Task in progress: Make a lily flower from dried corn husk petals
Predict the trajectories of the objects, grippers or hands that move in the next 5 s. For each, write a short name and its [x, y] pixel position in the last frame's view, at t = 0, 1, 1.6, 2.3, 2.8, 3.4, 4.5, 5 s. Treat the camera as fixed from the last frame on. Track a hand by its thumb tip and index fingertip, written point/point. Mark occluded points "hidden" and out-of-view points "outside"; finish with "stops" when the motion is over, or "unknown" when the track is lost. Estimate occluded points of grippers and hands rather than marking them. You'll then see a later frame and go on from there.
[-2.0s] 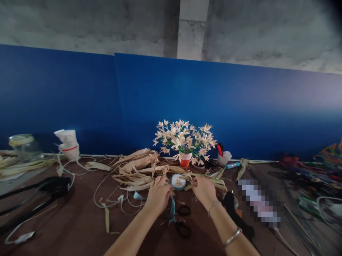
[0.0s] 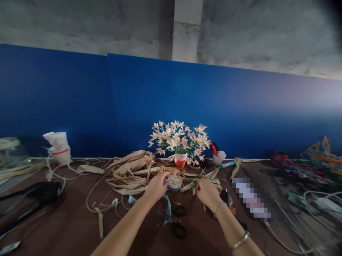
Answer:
left hand: [167, 182]/[171, 175] [170, 180]/[172, 179] [161, 181]/[164, 180] [155, 185]/[157, 186] [156, 188]/[157, 190] [163, 194]/[164, 199] [161, 193]/[163, 196] [162, 194]/[166, 195]
right hand: [199, 189]/[197, 191] [208, 184]/[203, 186] [182, 200]/[180, 202] [179, 200]/[178, 204] [188, 196]/[185, 196] [189, 189]/[190, 195] [193, 189]/[188, 188] [187, 195]/[185, 196]

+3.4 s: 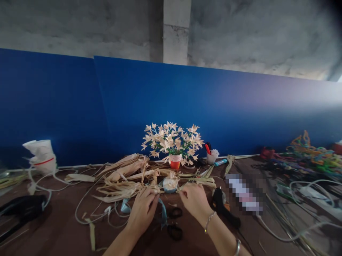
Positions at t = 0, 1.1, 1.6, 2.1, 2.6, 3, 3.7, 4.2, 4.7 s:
left hand: [158, 197]/[159, 202] [156, 196]/[159, 199] [157, 197]/[161, 198] [155, 195]/[154, 198] [157, 195]/[155, 198] [156, 194]/[156, 200] [157, 196]/[159, 200] [159, 196]/[160, 199] [169, 184]/[170, 184]
right hand: [184, 189]/[185, 196] [189, 189]/[183, 189] [182, 196]/[181, 197] [176, 196]/[174, 196] [188, 206]/[185, 207] [189, 202]/[185, 202] [184, 196]/[179, 196] [182, 200]/[180, 199] [182, 197]/[179, 199]

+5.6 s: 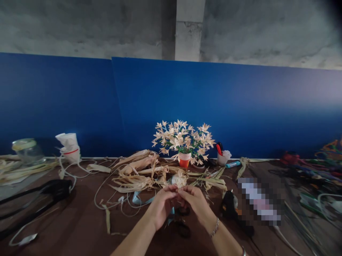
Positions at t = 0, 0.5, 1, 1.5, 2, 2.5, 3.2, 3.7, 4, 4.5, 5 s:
left hand: [177, 192]/[177, 188] [173, 188]/[177, 192] [173, 188]/[178, 193] [174, 188]/[178, 193] [174, 189]/[178, 193] [175, 189]/[180, 194] [178, 192]/[178, 196] [178, 193]/[177, 198] stops
right hand: [178, 191]/[179, 196] [177, 197]/[175, 199] [175, 200]/[176, 203] stops

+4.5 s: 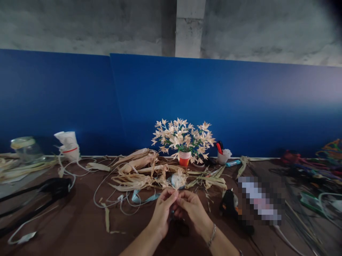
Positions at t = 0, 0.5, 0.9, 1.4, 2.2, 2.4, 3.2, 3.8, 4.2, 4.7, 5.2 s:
black hot glue gun: [230, 203] [230, 203] [230, 203] [230, 203] [229, 205] [220, 190] [206, 196] [195, 201] [194, 202] [194, 202] [201, 208]
left hand: [177, 193]/[175, 199] [176, 192]/[175, 196] [178, 192]/[178, 197] [178, 191]/[179, 193] [180, 192]/[179, 195] [179, 192]/[177, 194] [180, 194]/[178, 198] [180, 194]/[177, 198] [181, 195]/[177, 198] [180, 195]/[178, 197] [175, 190]/[173, 193]
right hand: [176, 197]/[176, 201] [175, 198]/[174, 200] [176, 196]/[176, 200] [180, 194]/[179, 196] [240, 220]/[237, 209] [220, 197]/[218, 189] unknown

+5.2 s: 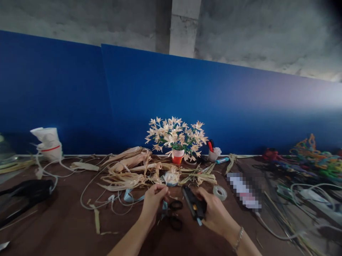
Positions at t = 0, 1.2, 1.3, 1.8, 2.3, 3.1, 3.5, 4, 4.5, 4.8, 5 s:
black hot glue gun: [194, 203] [219, 196] stops
light blue ribbon strip: [165, 207] [164, 182] [162, 183] [168, 188] [166, 187] [169, 186] [172, 186] [168, 188] stops
thin stem with husk stamens: [168, 190] [157, 180] [158, 180] [166, 184] [165, 185] [168, 188] stops
left hand: [168, 188]/[167, 191] [157, 178]/[156, 181] [158, 178]/[157, 182] [167, 185]/[164, 189] [165, 184]/[163, 189] [170, 189]/[168, 191] [171, 189]/[169, 192] [169, 191]/[168, 192] [171, 191]/[170, 194] stops
right hand: [201, 208]/[197, 200] [168, 188]/[169, 188] [168, 187]/[169, 187] [173, 188]/[174, 191] [170, 196]/[170, 192] [171, 188]/[172, 191] [173, 187]/[174, 189] [172, 189]/[171, 193] stops

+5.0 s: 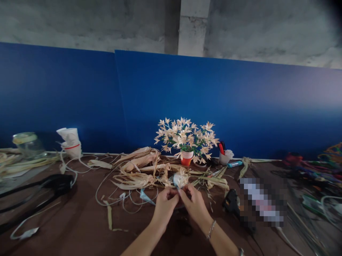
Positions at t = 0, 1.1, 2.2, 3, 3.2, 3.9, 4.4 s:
left hand: [181, 194]/[180, 196] [181, 193]/[181, 197] [180, 193]/[181, 194] [175, 186]/[176, 185] [181, 189]/[182, 189] [179, 189]/[177, 193] [179, 190]/[178, 194]

